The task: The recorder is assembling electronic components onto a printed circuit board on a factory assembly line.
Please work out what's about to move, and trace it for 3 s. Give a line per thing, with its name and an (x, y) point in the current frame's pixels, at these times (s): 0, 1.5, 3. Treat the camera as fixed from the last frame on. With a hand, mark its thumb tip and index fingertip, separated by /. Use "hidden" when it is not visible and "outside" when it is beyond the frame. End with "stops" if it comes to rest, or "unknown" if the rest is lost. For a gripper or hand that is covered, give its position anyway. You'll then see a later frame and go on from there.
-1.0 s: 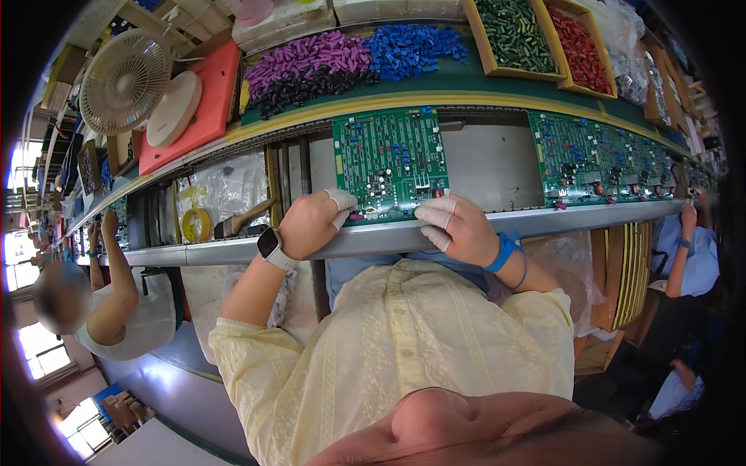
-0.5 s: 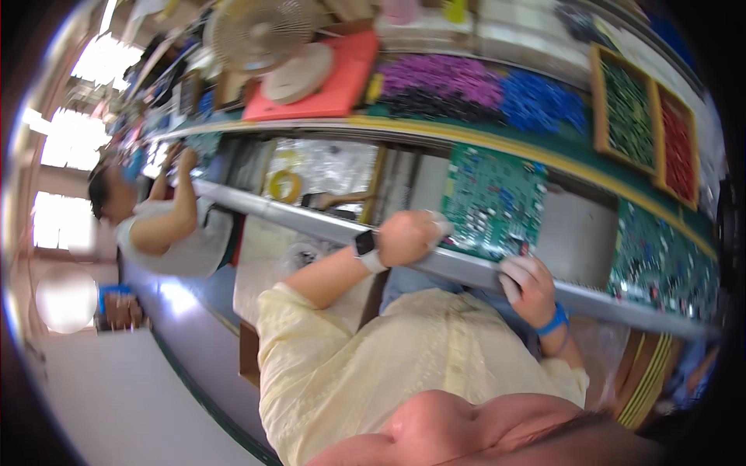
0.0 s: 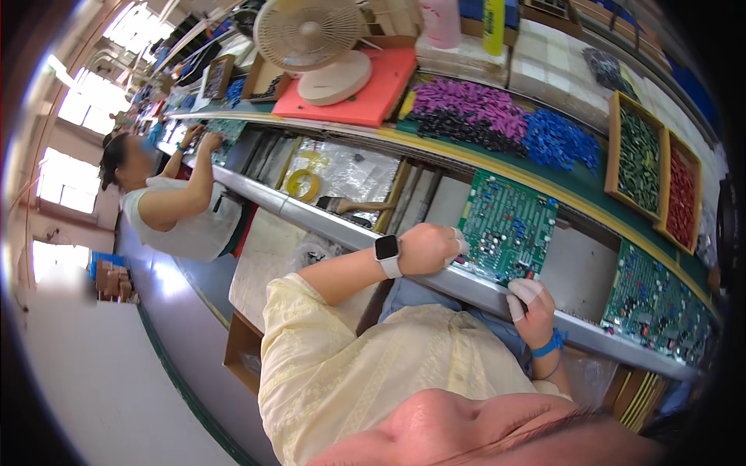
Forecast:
left hand: (451, 255)/(465, 250) (456, 240)/(463, 230) (452, 250)/(463, 244)
right hand: (512, 296)/(514, 286) (584, 378)/(595, 379) (582, 386)/(588, 383)

